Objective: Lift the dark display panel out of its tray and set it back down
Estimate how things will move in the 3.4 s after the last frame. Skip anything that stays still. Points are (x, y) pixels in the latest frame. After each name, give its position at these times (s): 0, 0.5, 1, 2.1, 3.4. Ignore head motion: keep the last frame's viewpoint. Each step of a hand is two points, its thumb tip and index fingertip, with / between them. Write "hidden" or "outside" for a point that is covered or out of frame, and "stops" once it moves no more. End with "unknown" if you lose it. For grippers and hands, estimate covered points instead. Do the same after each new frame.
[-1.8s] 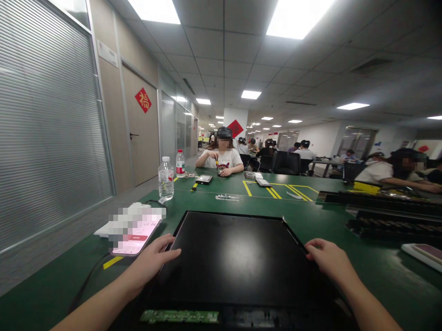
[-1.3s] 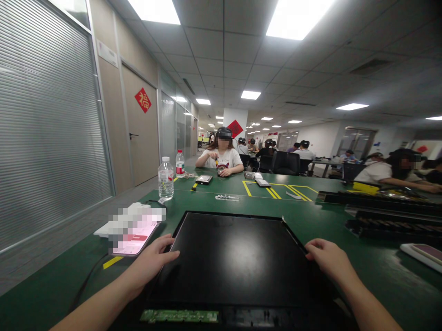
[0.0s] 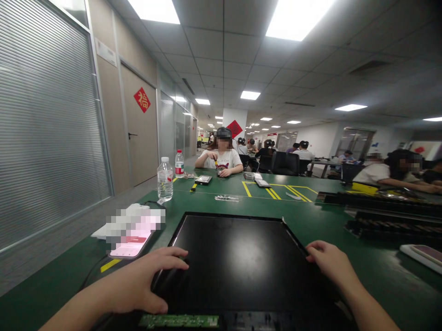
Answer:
dark flat display panel: (235, 257) (235, 257) (234, 258) (235, 249) (234, 251)
left hand: (156, 309)/(186, 267) (169, 286)/(184, 249) (165, 254)/(178, 240) (170, 236)/(169, 223) (172, 242)/(178, 225)
right hand: (309, 247)/(307, 251) (310, 248)/(306, 249) (312, 254)/(308, 249) (322, 256)/(311, 248) (314, 256)/(304, 249)

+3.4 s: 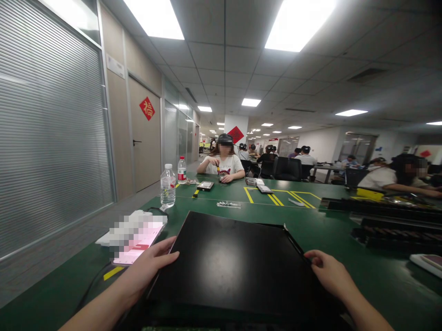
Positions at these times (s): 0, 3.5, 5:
dark flat display panel: (236, 259) hidden (306, 230)
left hand: (179, 250)/(183, 233) (188, 283)/(196, 264) (184, 267)/(192, 252)

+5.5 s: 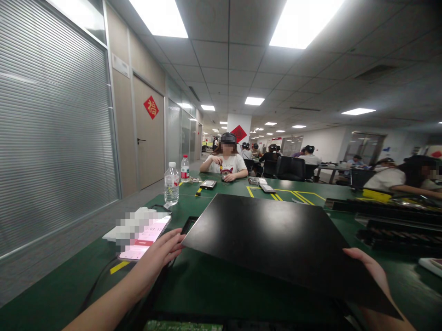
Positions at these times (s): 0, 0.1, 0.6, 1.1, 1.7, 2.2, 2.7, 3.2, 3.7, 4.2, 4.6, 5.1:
dark flat display panel: (274, 239) (263, 242) (245, 248) (246, 248) (245, 250) (245, 251) (244, 254) (245, 256) (246, 259) stops
left hand: (180, 233)/(183, 229) (182, 235)/(187, 230) (181, 237)/(186, 222) (185, 237)/(191, 223) (188, 239)/(192, 224) (192, 243)/(194, 228) (194, 249)/(198, 236) (194, 254)/(198, 242) (194, 258)/(194, 237) (195, 256)/(191, 237) (195, 247)/(192, 235) (190, 242)/(190, 238)

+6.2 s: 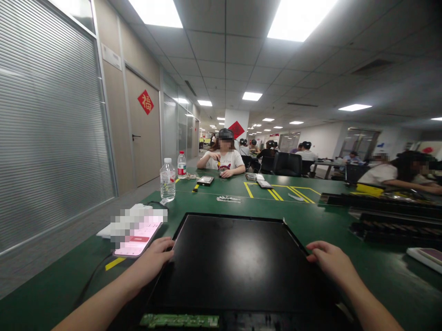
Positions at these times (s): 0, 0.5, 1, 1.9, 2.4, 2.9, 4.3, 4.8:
left hand: (175, 248)/(180, 246) (176, 259)/(178, 240) (171, 282)/(186, 248) (160, 306)/(192, 261) (155, 307)/(188, 267) (174, 263)/(181, 243) (165, 252)/(171, 237) (166, 239)/(166, 231)
right hand: (316, 250)/(308, 249) (315, 251)/(308, 250) (315, 251)/(308, 249) (314, 250)/(308, 249) (314, 251)/(307, 249) (311, 250)/(305, 248) (307, 254)/(301, 253) (308, 254)/(302, 253)

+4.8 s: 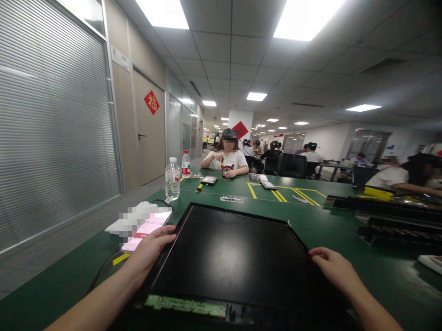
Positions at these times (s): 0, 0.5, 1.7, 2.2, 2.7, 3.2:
dark flat display panel: (239, 252) (241, 251) (243, 250) (244, 249) (241, 246) (247, 242)
left hand: (176, 236)/(175, 228) (181, 235)/(176, 226) (182, 245)/(189, 230) (186, 244)/(192, 227) (187, 236)/(189, 217) (187, 238)/(189, 214)
right hand: (316, 257)/(310, 255) (317, 257)/(311, 255) (318, 257)/(312, 255) (319, 256)/(312, 254) (315, 256)/(310, 253) (312, 248)/(309, 250)

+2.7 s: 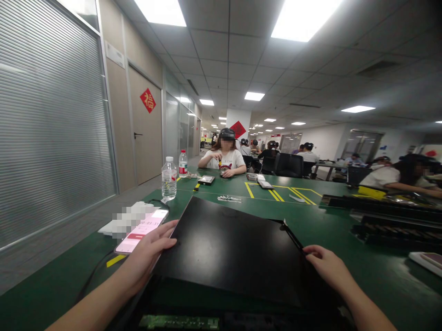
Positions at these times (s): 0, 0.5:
right hand: (310, 256)/(304, 253) (307, 247)/(304, 250)

